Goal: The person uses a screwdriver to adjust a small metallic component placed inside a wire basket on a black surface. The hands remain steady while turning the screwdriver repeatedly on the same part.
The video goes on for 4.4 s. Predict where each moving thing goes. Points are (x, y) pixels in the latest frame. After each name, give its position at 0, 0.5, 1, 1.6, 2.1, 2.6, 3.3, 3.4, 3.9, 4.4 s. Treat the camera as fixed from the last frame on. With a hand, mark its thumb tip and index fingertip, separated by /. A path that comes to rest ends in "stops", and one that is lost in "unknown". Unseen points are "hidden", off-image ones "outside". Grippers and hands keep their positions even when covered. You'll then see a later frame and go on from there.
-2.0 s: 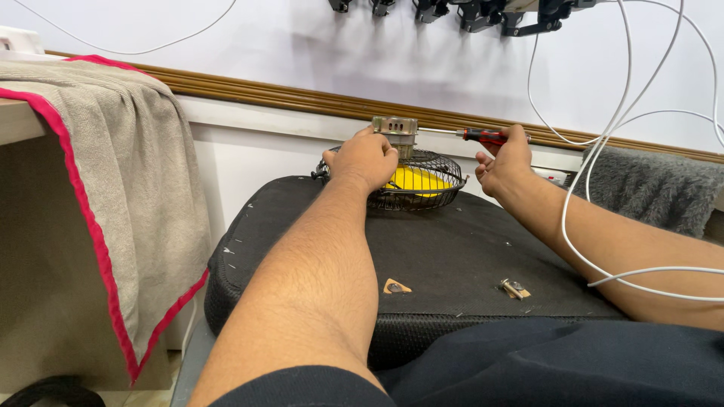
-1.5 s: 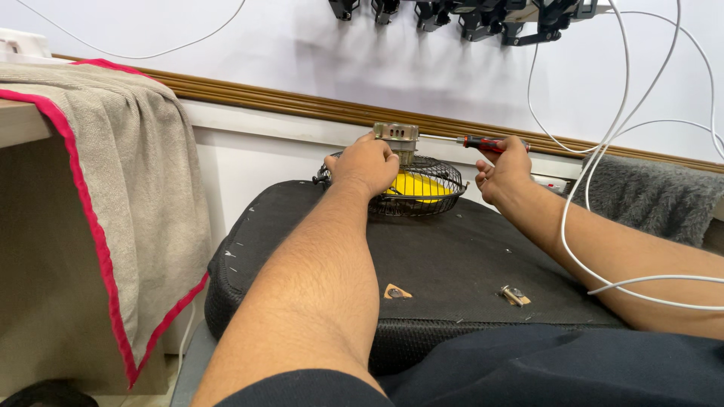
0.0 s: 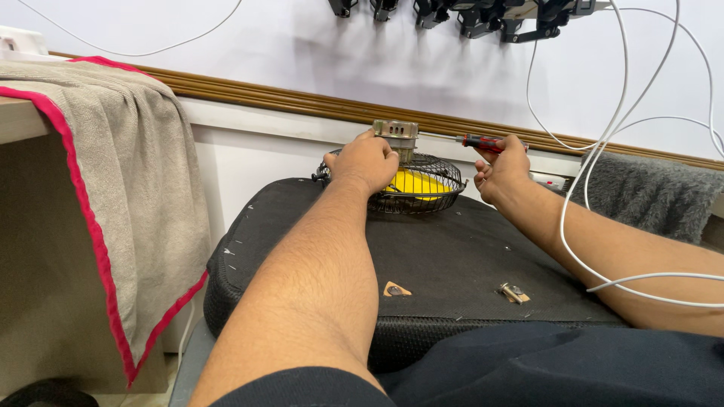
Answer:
right hand: (499, 144)/(494, 145) (504, 131)/(497, 142) (501, 135)/(490, 148) (500, 140)/(495, 144) (498, 136)/(489, 142) stops

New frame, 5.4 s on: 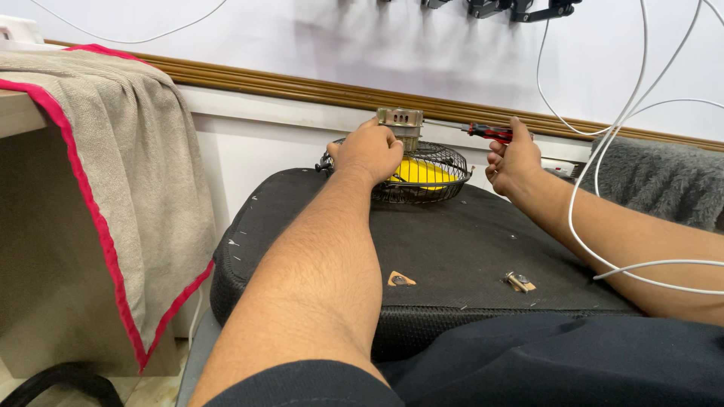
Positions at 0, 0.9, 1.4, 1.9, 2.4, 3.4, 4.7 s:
left hand: (395, 148)/(395, 152) (394, 149)/(395, 153) (394, 148)/(395, 152) (394, 148)/(394, 153) (395, 149)/(395, 154) (382, 145)/(388, 148) (376, 144)/(385, 152)

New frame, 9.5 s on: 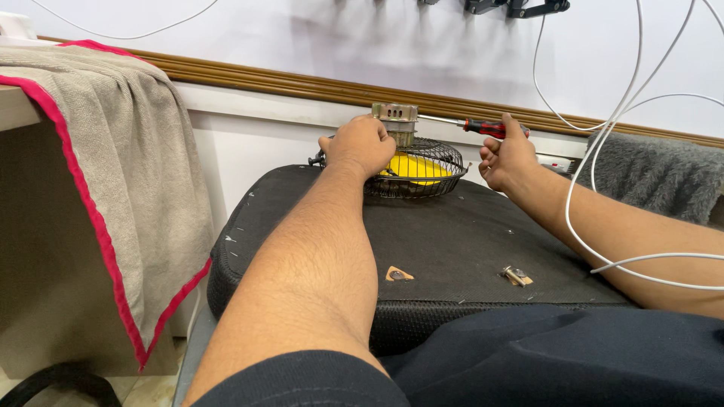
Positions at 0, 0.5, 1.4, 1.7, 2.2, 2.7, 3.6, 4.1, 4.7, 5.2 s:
left hand: (381, 146)/(385, 152) (381, 148)/(385, 153) (380, 148)/(385, 153) (382, 146)/(383, 153) (383, 146)/(383, 152) (381, 148)/(385, 153) (381, 147)/(384, 154) (382, 146)/(386, 148) (381, 144)/(383, 123) (383, 144)/(383, 119)

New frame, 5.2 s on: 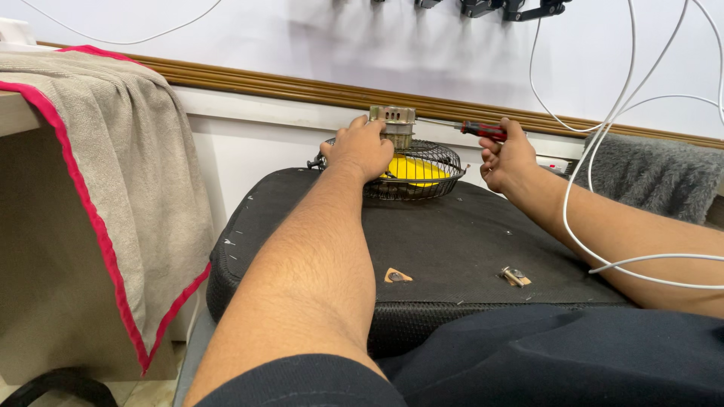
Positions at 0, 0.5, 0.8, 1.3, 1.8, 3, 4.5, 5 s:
right hand: (506, 120)/(496, 131) (504, 126)/(493, 132) (512, 118)/(494, 140) (509, 122)/(496, 138) (510, 121)/(495, 135) (508, 114)/(495, 128) (472, 144)/(490, 114) (468, 131)/(484, 120)

